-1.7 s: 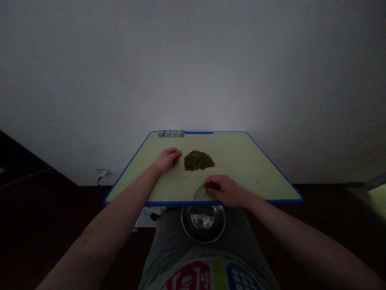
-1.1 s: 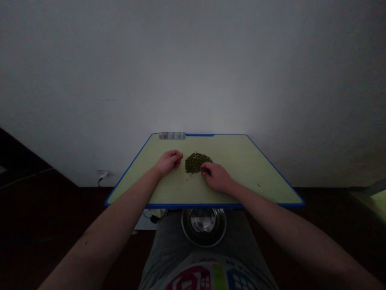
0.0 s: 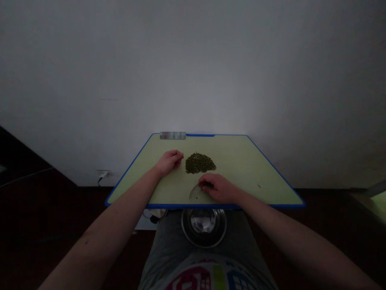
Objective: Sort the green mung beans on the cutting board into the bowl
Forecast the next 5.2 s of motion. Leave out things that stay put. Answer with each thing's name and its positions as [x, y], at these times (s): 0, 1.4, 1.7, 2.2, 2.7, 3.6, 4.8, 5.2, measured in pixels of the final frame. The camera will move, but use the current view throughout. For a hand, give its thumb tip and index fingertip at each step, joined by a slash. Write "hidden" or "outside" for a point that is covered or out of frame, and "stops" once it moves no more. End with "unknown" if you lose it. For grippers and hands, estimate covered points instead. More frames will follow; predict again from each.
clear plastic protractor: [198, 193] [204, 197] [205, 198] [206, 199] [206, 199] [208, 197] [204, 172] [202, 171]
right hand: [205, 189]/[199, 187] [212, 195]/[205, 192] [213, 195]/[206, 193] [213, 197]/[206, 194] [213, 197]/[207, 195] [215, 195]/[209, 193] [210, 172]/[205, 170] [209, 171]/[203, 170]

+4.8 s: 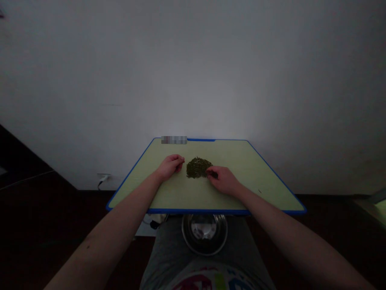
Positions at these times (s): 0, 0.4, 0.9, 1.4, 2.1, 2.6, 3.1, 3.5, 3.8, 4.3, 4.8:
clear plastic protractor: [204, 176] [202, 175] [197, 177] [200, 181] [202, 194] [205, 200] [209, 201] [207, 183] [199, 181] [195, 193] [205, 200]
right hand: [211, 177]/[205, 174] [209, 176]/[204, 174] [204, 178]/[199, 176] [207, 181]/[203, 179] [209, 193]/[204, 191] [212, 199]/[207, 197] [217, 200]/[211, 198] [214, 184]/[209, 181] [206, 180]/[202, 178] [203, 192]/[198, 190] [213, 199]/[208, 198]

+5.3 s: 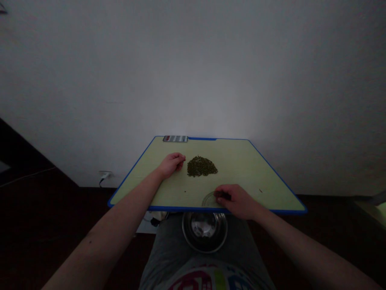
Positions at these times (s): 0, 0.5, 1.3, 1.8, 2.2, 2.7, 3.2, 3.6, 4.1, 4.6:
clear plastic protractor: [212, 200] [205, 184] [193, 194] [206, 193] [210, 197] [213, 200] [217, 195] [229, 176] [209, 174] [208, 172]
right hand: [220, 200]/[216, 200] [213, 186]/[209, 184] [198, 190]/[193, 191] [215, 194]/[210, 192] [219, 198]/[215, 197] [223, 201]/[219, 200] [226, 199]/[223, 198] [236, 179]/[232, 176] [216, 177]/[212, 174] [214, 174]/[211, 171]

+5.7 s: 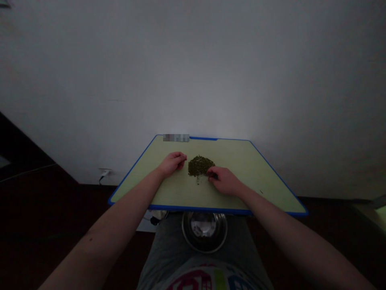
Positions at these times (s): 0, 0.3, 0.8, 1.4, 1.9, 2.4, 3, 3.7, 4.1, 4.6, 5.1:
clear plastic protractor: [204, 176] [203, 185] [210, 196] [213, 198] [213, 177] [204, 175] [205, 192] [209, 200] [210, 200] [211, 175] [205, 173]
right hand: [211, 179]/[207, 176] [211, 185]/[206, 183] [218, 196]/[213, 195] [222, 199]/[218, 197] [219, 179]/[215, 175] [210, 178]/[206, 175] [214, 193]/[210, 192] [218, 201]/[213, 199] [219, 201]/[214, 198] [218, 177]/[214, 173] [211, 175]/[208, 172]

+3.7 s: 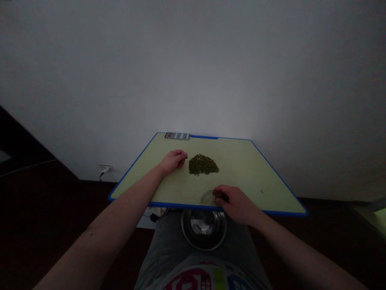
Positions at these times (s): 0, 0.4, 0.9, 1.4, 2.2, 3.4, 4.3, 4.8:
clear plastic protractor: [209, 198] [211, 199] [212, 174] [206, 171] [203, 174] [204, 196] [209, 176] [194, 183]
right hand: [219, 200]/[214, 197] [220, 200]/[215, 197] [219, 176]/[215, 172] [212, 173]/[208, 171] [209, 177]/[205, 174] [212, 197]/[208, 196] [215, 178]/[212, 174] [202, 183]/[197, 180]

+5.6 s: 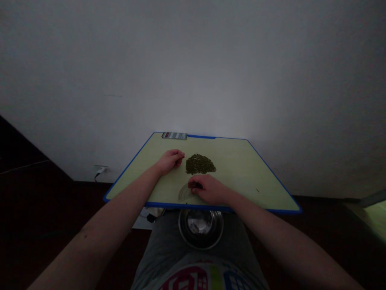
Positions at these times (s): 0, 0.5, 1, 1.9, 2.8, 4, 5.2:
clear plastic protractor: [186, 192] [188, 194] [195, 195] [217, 173] [211, 172] [209, 183] [211, 191]
right hand: [195, 191]/[189, 189] [197, 193]/[191, 192] [203, 194]/[198, 193] [225, 176]/[221, 173] [218, 175]/[214, 172] [218, 185]/[213, 183] [221, 193]/[217, 192]

